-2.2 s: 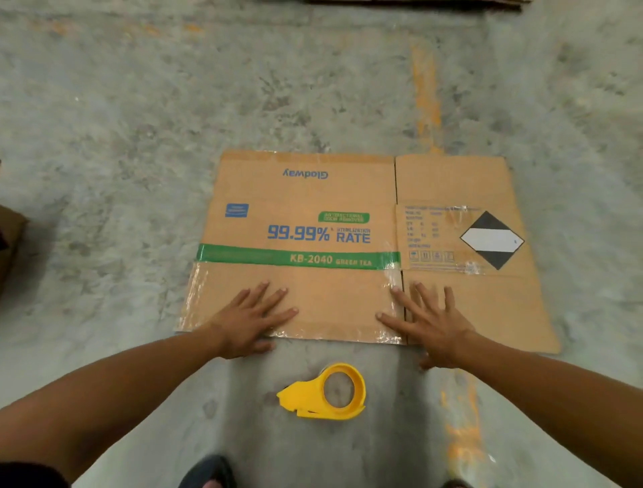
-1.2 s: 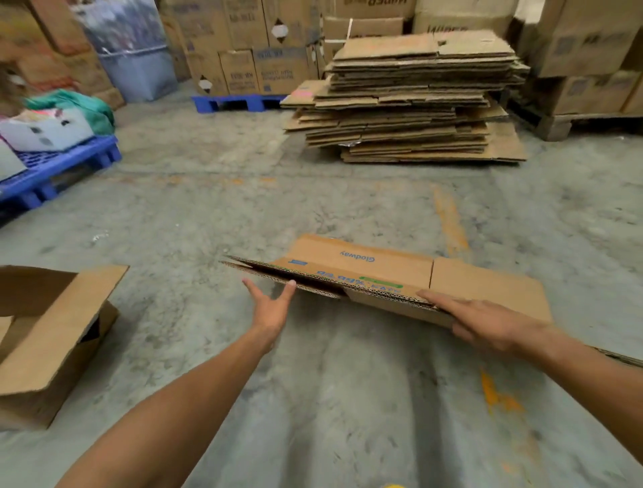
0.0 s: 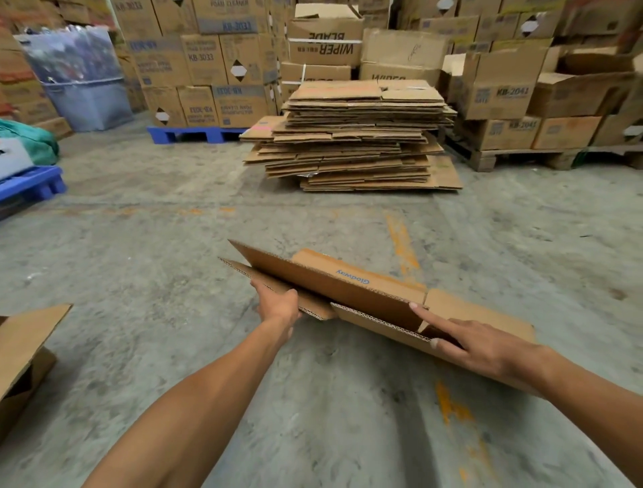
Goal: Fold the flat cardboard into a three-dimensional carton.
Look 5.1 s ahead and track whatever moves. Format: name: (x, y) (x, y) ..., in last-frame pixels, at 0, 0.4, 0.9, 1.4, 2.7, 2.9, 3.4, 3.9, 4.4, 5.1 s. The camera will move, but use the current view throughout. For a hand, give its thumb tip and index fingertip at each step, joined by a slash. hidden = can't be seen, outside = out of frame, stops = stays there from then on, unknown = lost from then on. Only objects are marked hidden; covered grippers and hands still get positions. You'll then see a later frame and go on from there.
cardboard carton with green stripe: (387, 307) (398, 301) (399, 232) (386, 270) (347, 287) (344, 286) (353, 290) (362, 291) (359, 308) (361, 293)
left hand: (289, 295)/(251, 278) (292, 276)/(255, 253) (251, 196)/(251, 158) (223, 194)/(231, 175) (272, 262)/(255, 205) (284, 286)/(272, 239) (302, 323)/(296, 268) (308, 313)/(297, 284) (305, 317)/(298, 289) (297, 268)/(290, 233)
right hand: (431, 337)/(411, 301) (473, 292)/(436, 261) (492, 152)/(483, 89) (468, 186)/(473, 151) (400, 185)/(402, 184) (401, 203)/(406, 201) (389, 286)/(397, 264) (382, 187)/(382, 170) (374, 232)/(388, 246) (385, 210)/(390, 233)

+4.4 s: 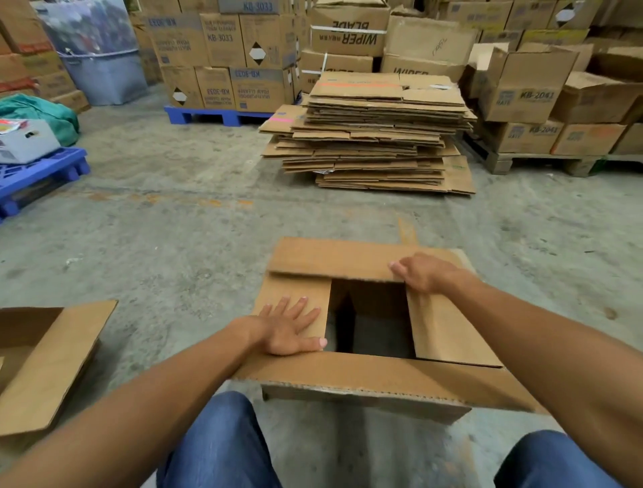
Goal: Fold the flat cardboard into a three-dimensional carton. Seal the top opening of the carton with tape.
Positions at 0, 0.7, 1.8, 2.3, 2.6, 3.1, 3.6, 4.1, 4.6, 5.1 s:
cardboard carton with green stripe: (372, 332) (374, 321) (380, 334) (385, 331) (387, 342) (390, 349) (392, 350) (384, 346) stops
yellow tape dispenser: hidden hidden outside outside outside outside outside (358, 346) (400, 309) (406, 310)
left hand: (327, 340)/(319, 308) (320, 292)/(314, 257) (320, 311)/(312, 285) (324, 301)/(315, 275) (322, 306)/(315, 280) (321, 308)/(314, 282) (319, 309)/(314, 285) (295, 275)/(303, 280) (361, 273)/(370, 296) (370, 288)/(374, 296)
right hand: (389, 263)/(400, 271) (400, 246)/(403, 262) (440, 302)/(445, 286) (340, 335)/(332, 326) outside/(308, 485) outside outside/(303, 478) (367, 320)/(338, 300) (418, 283)/(387, 261) (421, 286)/(388, 264)

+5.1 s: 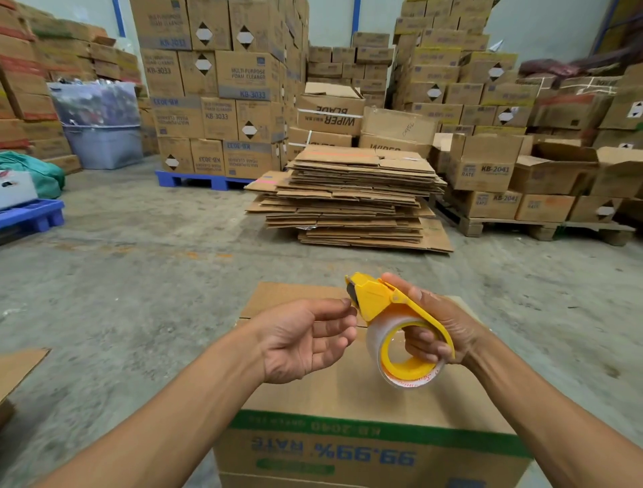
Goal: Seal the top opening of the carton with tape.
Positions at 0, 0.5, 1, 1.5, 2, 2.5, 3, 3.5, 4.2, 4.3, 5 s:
yellow tape dispenser: (399, 327) (419, 347) (370, 307) (341, 305) (348, 316) (351, 316) (383, 321) (400, 324) (396, 325) (398, 326) (402, 326)
left hand: (355, 306)/(360, 317) (239, 316)/(237, 329) (191, 292)/(193, 303) (172, 302)/(175, 311) (182, 316)/(186, 325) (184, 306)/(190, 316) (212, 311)/(217, 320) (222, 321)/(228, 329) (221, 332)/(227, 336) (207, 336)/(208, 340) (332, 344)/(321, 303)
right hand: (415, 295)/(375, 280) (414, 326)/(381, 308) (356, 297)/(339, 289) (323, 296)/(311, 290) (330, 306)/(319, 302) (340, 305)/(323, 301) (369, 311)/(352, 307) (387, 315)/(366, 309) (377, 317)/(363, 311) stops

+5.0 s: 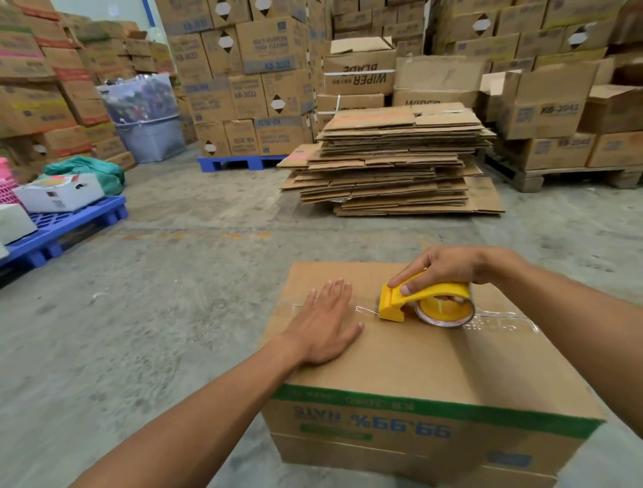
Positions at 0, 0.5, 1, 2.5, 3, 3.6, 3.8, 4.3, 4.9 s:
yellow tape dispenser: (429, 302) (440, 305) (475, 308) outside outside outside outside outside outside
left hand: (360, 320)/(348, 280) (368, 324)/(355, 290) (371, 326)/(358, 291) (454, 333)/(438, 298) (554, 340)/(545, 299) (582, 341)/(578, 314) stops
right hand: (403, 292)/(391, 285) (418, 293)/(402, 288) (452, 302)/(432, 295) outside outside (605, 345)/(580, 331) (604, 347)/(581, 333) (606, 356)/(590, 332) outside

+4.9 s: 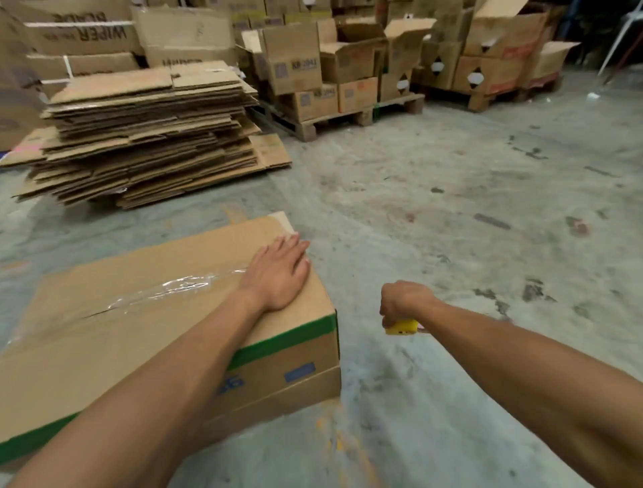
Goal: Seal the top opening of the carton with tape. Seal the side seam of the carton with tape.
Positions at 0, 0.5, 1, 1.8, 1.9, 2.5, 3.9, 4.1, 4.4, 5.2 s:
yellow tape dispenser: (404, 326) (396, 288) (345, 230) (227, 242) (228, 241) (246, 268) (285, 241) (277, 188) (266, 170) (298, 153)
left hand: (307, 257)/(307, 237) (328, 258)/(309, 277) (281, 229)/(289, 241) (165, 217)/(183, 240) (169, 232)/(181, 241) (197, 280)/(193, 278) (254, 229)/(253, 229) (250, 226)/(253, 223) (236, 207)/(240, 214) (237, 170)/(254, 203)
right hand: (388, 330)/(390, 317) (366, 270)/(368, 262) (340, 200)/(334, 197) (214, 201)/(198, 201) (215, 202)/(200, 203) (228, 240)/(210, 235) (265, 207)/(271, 204) (247, 148)/(252, 151) (233, 128)/(242, 134) (258, 101)/(269, 113)

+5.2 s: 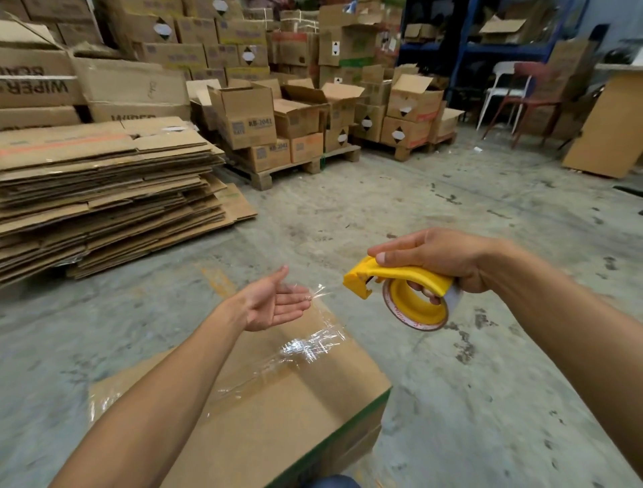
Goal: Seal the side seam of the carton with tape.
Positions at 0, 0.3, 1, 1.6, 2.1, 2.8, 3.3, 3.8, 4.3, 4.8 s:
yellow tape dispenser: (405, 291) (407, 313) (366, 335) (346, 342) (349, 342) (351, 345) (350, 346) (353, 348) (389, 400) (390, 400)
left hand: (290, 268)/(309, 294) (308, 277)/(310, 283) (304, 269)/(306, 273) (298, 281)/(300, 283) (297, 281)/(300, 286) (303, 287)/(290, 289) (301, 269)/(306, 291) (321, 310)/(336, 298) (338, 333)/(353, 320) (350, 362)/(373, 346)
right hand: (375, 257)/(367, 254) (382, 280)/(374, 275) (351, 308)/(350, 296) (332, 318)/(331, 306) (334, 320)/(334, 309) (339, 319)/(338, 309) (338, 320)/(336, 311) (338, 325)/(338, 316) (374, 372)/(370, 360) (374, 369)/(370, 355)

